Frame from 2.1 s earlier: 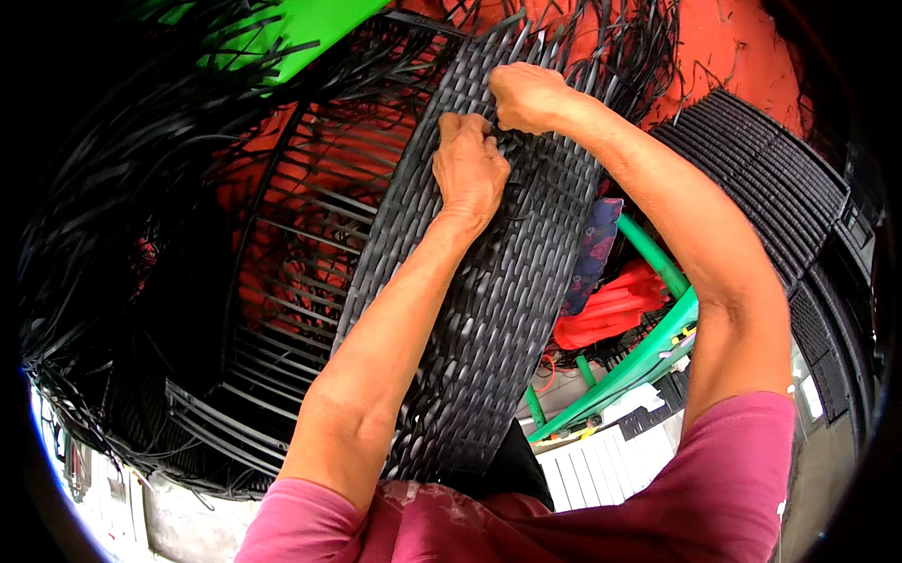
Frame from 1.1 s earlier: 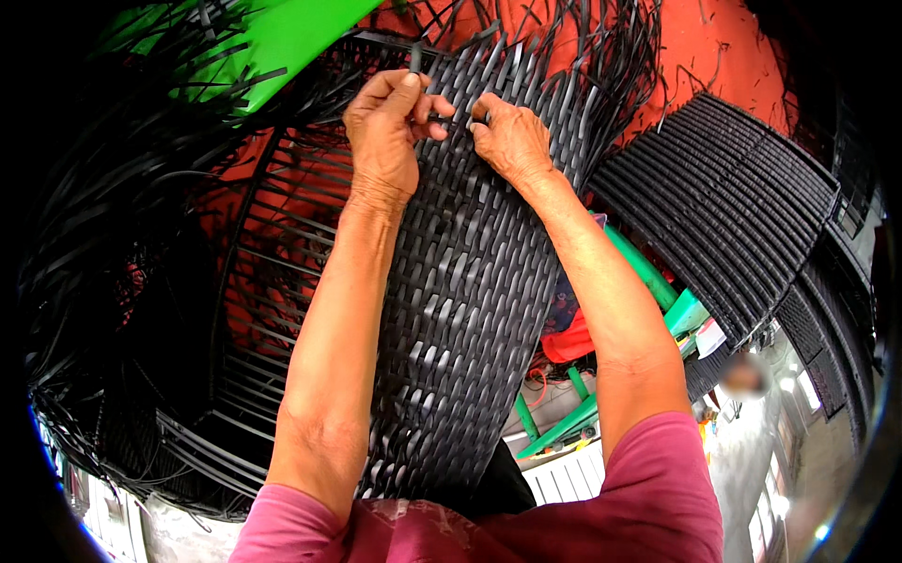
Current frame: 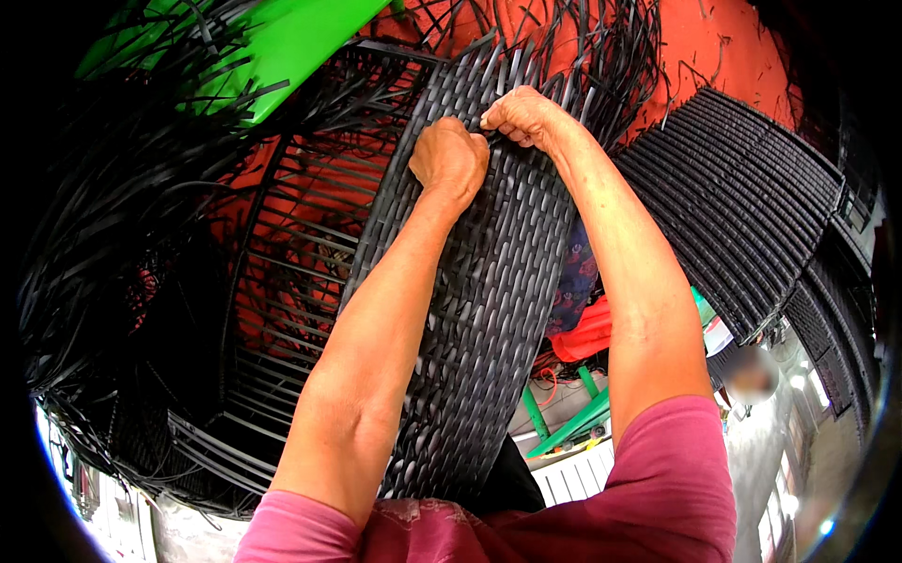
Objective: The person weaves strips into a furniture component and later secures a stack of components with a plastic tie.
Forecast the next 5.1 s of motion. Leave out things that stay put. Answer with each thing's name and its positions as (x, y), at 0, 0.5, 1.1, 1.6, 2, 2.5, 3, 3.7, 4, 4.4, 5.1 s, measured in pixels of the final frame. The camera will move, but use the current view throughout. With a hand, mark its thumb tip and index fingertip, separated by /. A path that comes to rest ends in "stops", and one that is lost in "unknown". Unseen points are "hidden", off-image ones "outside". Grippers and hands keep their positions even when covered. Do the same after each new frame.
black plastic weaving strip: (481, 129) (485, 129) (482, 125) (509, 98) (517, 63) (461, 69) (471, 83) (484, 98) (494, 96) (498, 88) (532, 92)
left hand: (474, 138)/(459, 149) (479, 131)/(470, 137) (478, 128)/(469, 136) (448, 101)/(454, 89) (503, 73)/(509, 62) (463, 81)/(464, 88) (468, 83)/(468, 87) (470, 99)/(469, 104) (479, 101)/(469, 107) (495, 91)/(486, 96) (497, 90)/(488, 99)
right hand: (484, 125)/(494, 124) (492, 125)/(474, 126) (486, 114)/(487, 121) (535, 76)/(531, 78) (529, 34)/(529, 43) (492, 98)/(492, 85) (483, 102)/(490, 95) (494, 98)/(503, 91) (495, 88)/(502, 90) (489, 84)/(505, 83) (510, 87)/(521, 98)

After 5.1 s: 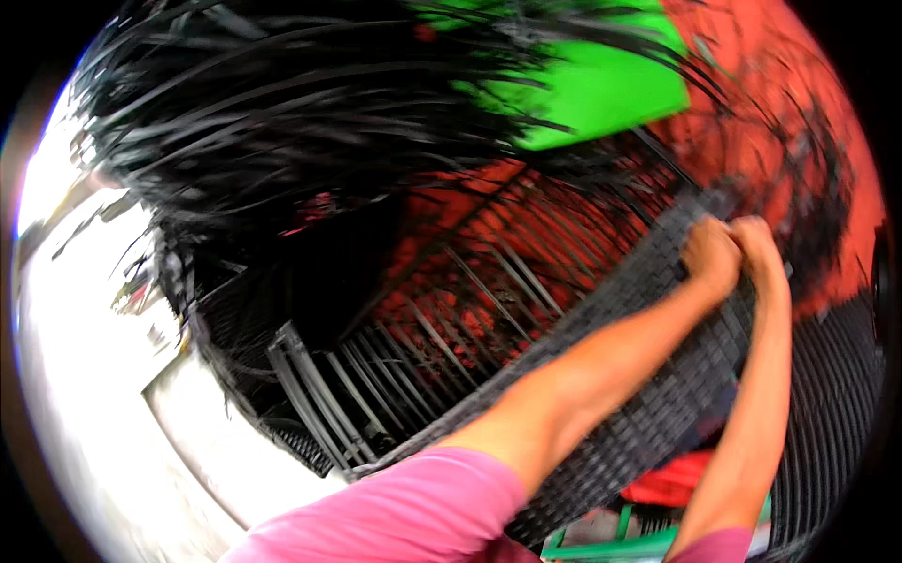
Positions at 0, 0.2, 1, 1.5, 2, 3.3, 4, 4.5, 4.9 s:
black plastic weaving strip: (731, 229) (714, 220) (709, 219) (724, 192) (737, 197) hidden hidden hidden hidden
left hand: (707, 216)/(696, 221) (712, 219)/(713, 240) (708, 230)/(717, 230) (630, 244)/(632, 220) (635, 406)/(657, 320) (668, 314)/(668, 264) (672, 300)/(679, 257) (654, 287)/(672, 252) (650, 286)/(670, 249)
right hand: (714, 215)/(719, 229) (715, 214)/(719, 233) (712, 209)/(718, 213) (730, 174)/(732, 181) (736, 178)/(735, 184) (670, 293)/(676, 270) (693, 257)/(699, 238) (695, 287)/(685, 266) (681, 307)/(668, 279)

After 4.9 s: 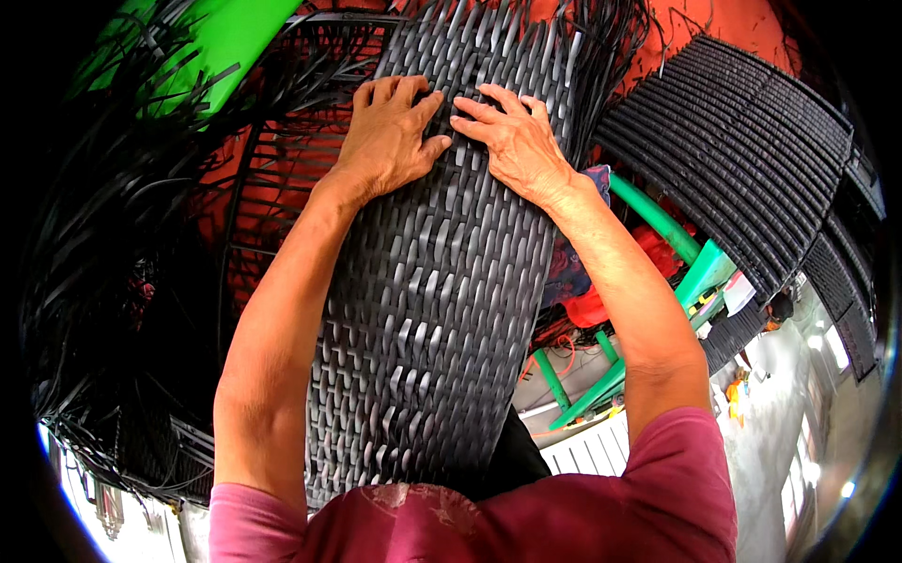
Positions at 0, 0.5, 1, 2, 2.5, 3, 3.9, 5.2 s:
left hand: (438, 136)/(438, 90) (445, 143)/(446, 98) (438, 256)/(425, 206) (439, 463)/(373, 409) (429, 467)/(361, 418) (461, 523)/(424, 471) (442, 558)/(432, 539) (373, 517)/(313, 457)
right hand: (490, 137)/(457, 119) (485, 155)/(459, 127) (465, 221)/(443, 197) (372, 261)/(376, 183) (340, 323)/(344, 241) (321, 405)/(320, 285) (378, 406)/(384, 312) (445, 457)/(438, 387)

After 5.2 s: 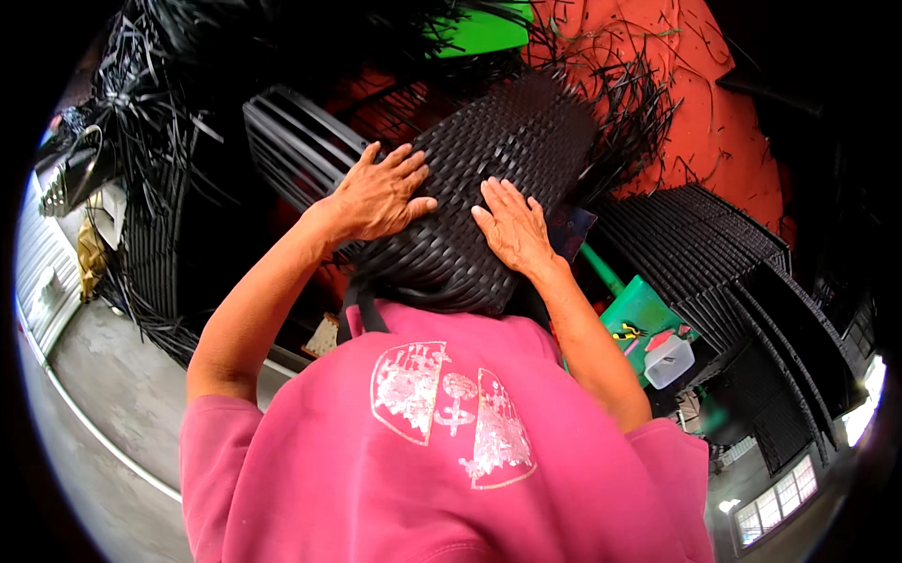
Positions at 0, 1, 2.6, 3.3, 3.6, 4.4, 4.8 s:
left hand: (432, 201)/(424, 163) (467, 200)/(475, 176) (496, 172)/(495, 161) (497, 198)/(489, 154) (497, 201)/(491, 157) (494, 198)/(488, 155) (491, 198)/(486, 152)
right hand: (476, 211)/(490, 183) (473, 199)/(485, 180) (467, 193)/(485, 176) (499, 133)/(523, 133) (519, 124)/(539, 128) (529, 131)/(543, 125) (515, 146)/(531, 138)

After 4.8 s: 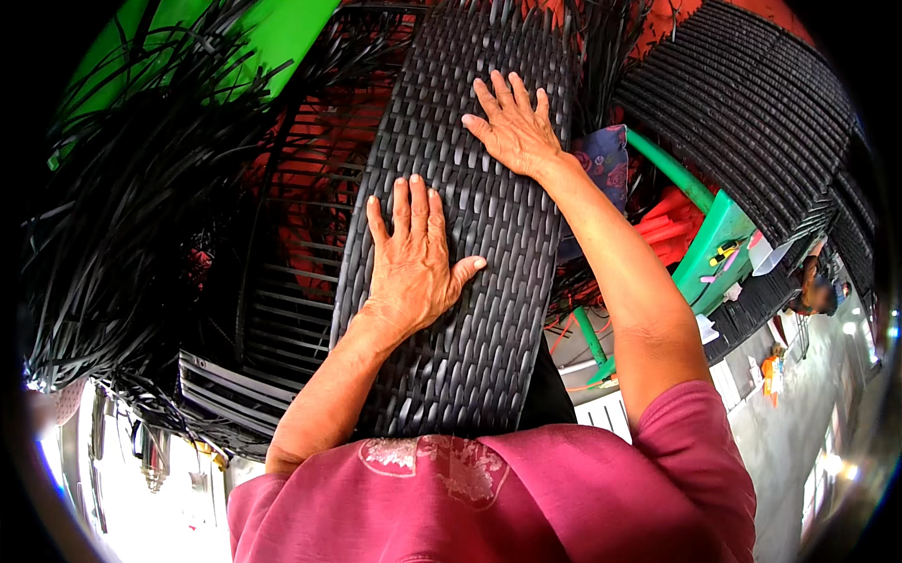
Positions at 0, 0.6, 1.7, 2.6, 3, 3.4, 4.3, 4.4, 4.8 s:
black woven furniture frame: (406, 225) (406, 225) (406, 225) (406, 225) (406, 225) (406, 225) (370, 210) (375, 208) (402, 226)
left hand: (479, 258)/(429, 192) (456, 337)/(402, 253) (353, 445)/(318, 435) (399, 469)/(407, 461) (416, 453)/(406, 446) (395, 441)/(383, 434) (440, 438)/(390, 427) (450, 435)/(399, 427) (459, 440)/(415, 428)
right hand: (466, 121)/(480, 82) (455, 180)/(462, 130) (398, 324)/(377, 260) (447, 455)/(391, 410) (441, 463)/(394, 408) (436, 459)/(398, 408) (482, 448)/(456, 417) (492, 443)/(471, 413) (504, 433)/(484, 420)

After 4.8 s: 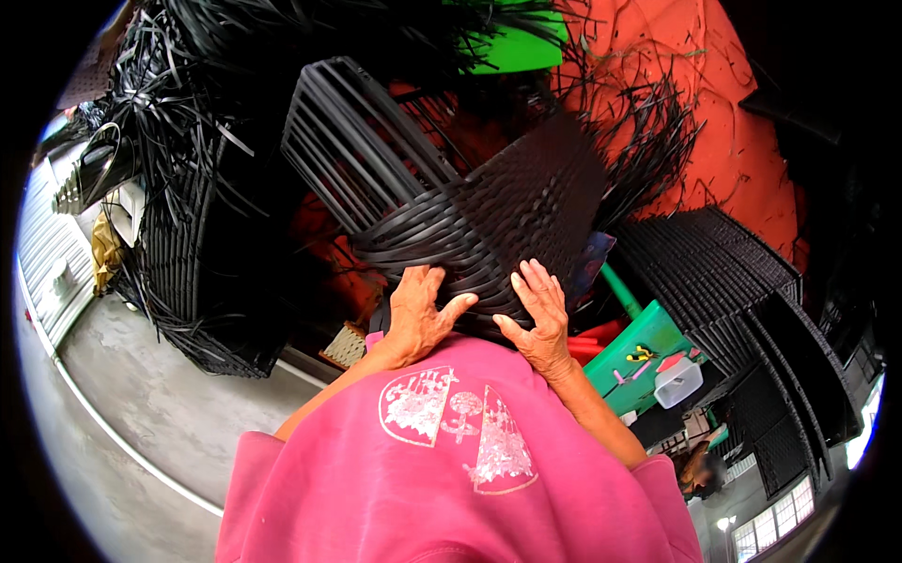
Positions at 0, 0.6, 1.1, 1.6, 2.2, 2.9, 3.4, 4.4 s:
black woven furniture frame: (458, 197) (455, 210) (453, 209) (451, 212) (451, 183) (529, 180) (526, 174) (478, 123)
left hand: (470, 300)/(445, 271) (403, 248)/(392, 245) (395, 236)/(387, 251) (409, 261)/(399, 267) (422, 200)/(407, 216) (580, 143)/(573, 155) (505, 262)/(496, 253) (445, 236)/(453, 216)
right hand: (501, 316)/(515, 274) (485, 338)/(497, 301) (481, 343)/(494, 301) (480, 342)/(492, 302) (501, 316)/(520, 272) (621, 260)/(630, 231) (624, 250)/(635, 219) (494, 160)/(524, 76)

